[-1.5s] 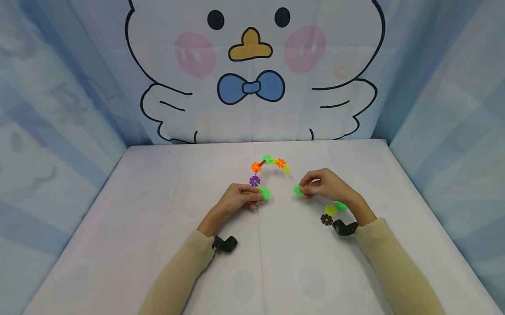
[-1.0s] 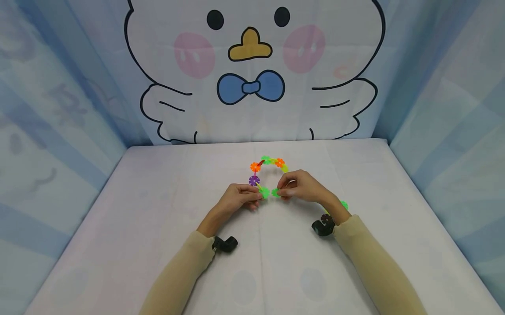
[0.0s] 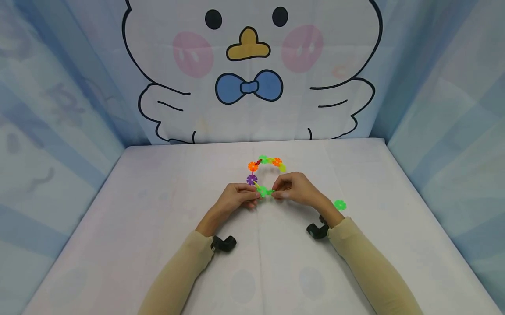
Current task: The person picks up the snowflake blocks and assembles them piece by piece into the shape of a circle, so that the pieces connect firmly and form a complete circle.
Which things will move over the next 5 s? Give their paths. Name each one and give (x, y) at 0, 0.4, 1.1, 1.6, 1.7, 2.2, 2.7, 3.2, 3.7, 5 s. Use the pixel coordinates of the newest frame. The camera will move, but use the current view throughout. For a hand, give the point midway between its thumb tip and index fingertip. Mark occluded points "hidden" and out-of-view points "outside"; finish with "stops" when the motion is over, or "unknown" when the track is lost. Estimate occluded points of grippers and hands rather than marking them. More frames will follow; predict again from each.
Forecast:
green snowflake block: (340, 205) (340, 205) (340, 205) (340, 205) (340, 205) (340, 205) (340, 203) (341, 204) (342, 204) (281, 193)
right hand: (274, 194) (273, 194) (271, 194) (274, 192) (277, 192) (307, 190) (338, 205) (340, 206) (342, 201) (285, 192)

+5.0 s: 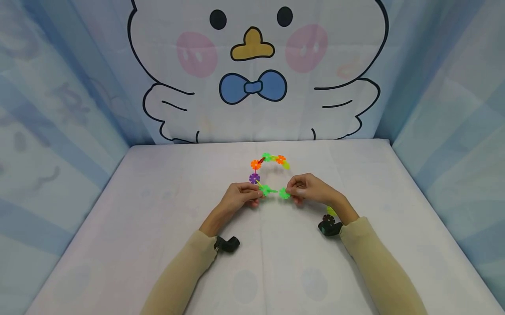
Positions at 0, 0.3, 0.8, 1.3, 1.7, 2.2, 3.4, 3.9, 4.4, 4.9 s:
green snowflake block: (273, 191) (274, 191) (273, 191) (273, 192) (272, 192) (272, 193) (268, 187) (262, 187) stops
green snowflake block: (285, 193) (282, 194) (281, 193) (281, 194) (280, 195) (280, 195) (276, 191) (268, 193) stops
right hand: (289, 192) (286, 193) (285, 193) (285, 193) (284, 193) (283, 193) (279, 191) (273, 194) (283, 196) (324, 204)

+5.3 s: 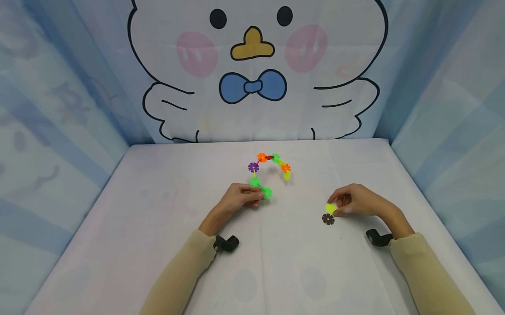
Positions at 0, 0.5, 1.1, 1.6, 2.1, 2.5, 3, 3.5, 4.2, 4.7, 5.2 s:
yellow snowflake block: (331, 208) (332, 207) (329, 205) (304, 197) (284, 193) (277, 191) stops
right hand: (332, 209) (334, 208) (329, 204) (308, 198) (289, 195) (282, 194) (280, 195) stops

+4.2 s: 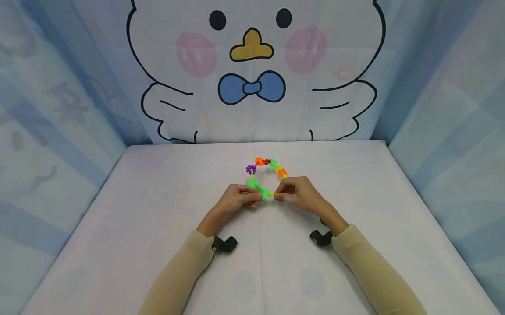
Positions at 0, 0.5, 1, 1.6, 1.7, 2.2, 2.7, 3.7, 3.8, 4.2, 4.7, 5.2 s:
brown snowflake block: (323, 222) (323, 222) (323, 222) (323, 222) (323, 222) (325, 219) (325, 219) (325, 219) (323, 218) (308, 205) (285, 199) (280, 198)
right hand: (277, 197) (275, 197) (275, 196) (296, 199) (303, 202) (323, 218) (326, 220) (329, 216) (328, 215) (313, 203) (290, 197) (285, 196)

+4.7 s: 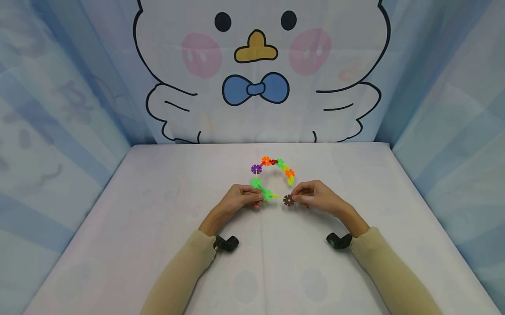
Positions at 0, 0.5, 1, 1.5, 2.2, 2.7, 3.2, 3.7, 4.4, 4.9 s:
green snowflake block: (262, 190) (262, 190) (261, 189) (261, 189) (261, 189) (260, 189) (260, 190) (261, 188) (256, 181) (255, 180)
green snowflake block: (267, 195) (267, 196) (266, 194) (267, 194) (266, 194) (267, 196) (267, 196) (266, 195) (259, 188) (258, 187)
yellow snowflake block: (275, 197) (274, 197) (274, 195) (274, 195) (273, 195) (274, 197) (274, 197) (273, 195) (266, 192) (265, 191)
brown snowflake block: (289, 200) (284, 199) (283, 197) (282, 198) (281, 198) (282, 197) (282, 198) (280, 197) (273, 195) (273, 194)
right hand: (293, 198) (288, 197) (287, 195) (287, 195) (286, 195) (286, 195) (285, 196) (284, 195) (277, 193) (282, 187)

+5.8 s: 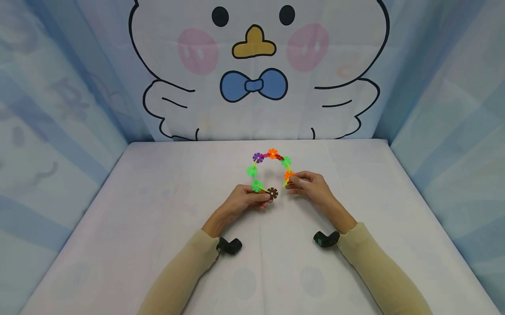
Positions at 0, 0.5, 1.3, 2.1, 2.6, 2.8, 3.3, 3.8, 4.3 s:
multicolored snowflake block chain: (271, 172) (267, 172) (267, 171) (268, 171) (269, 171) (269, 172) (268, 171) (266, 174) (265, 185)
brown snowflake block: (272, 192) (271, 191) (269, 189) (269, 189) (269, 188) (269, 190) (268, 190) (266, 191) (264, 200)
left hand: (271, 197) (271, 195) (270, 192) (269, 192) (269, 191) (269, 192) (269, 192) (259, 192) (250, 195)
right hand: (290, 178) (286, 181) (285, 182) (285, 185) (285, 185) (284, 186) (283, 186) (281, 189) (280, 196)

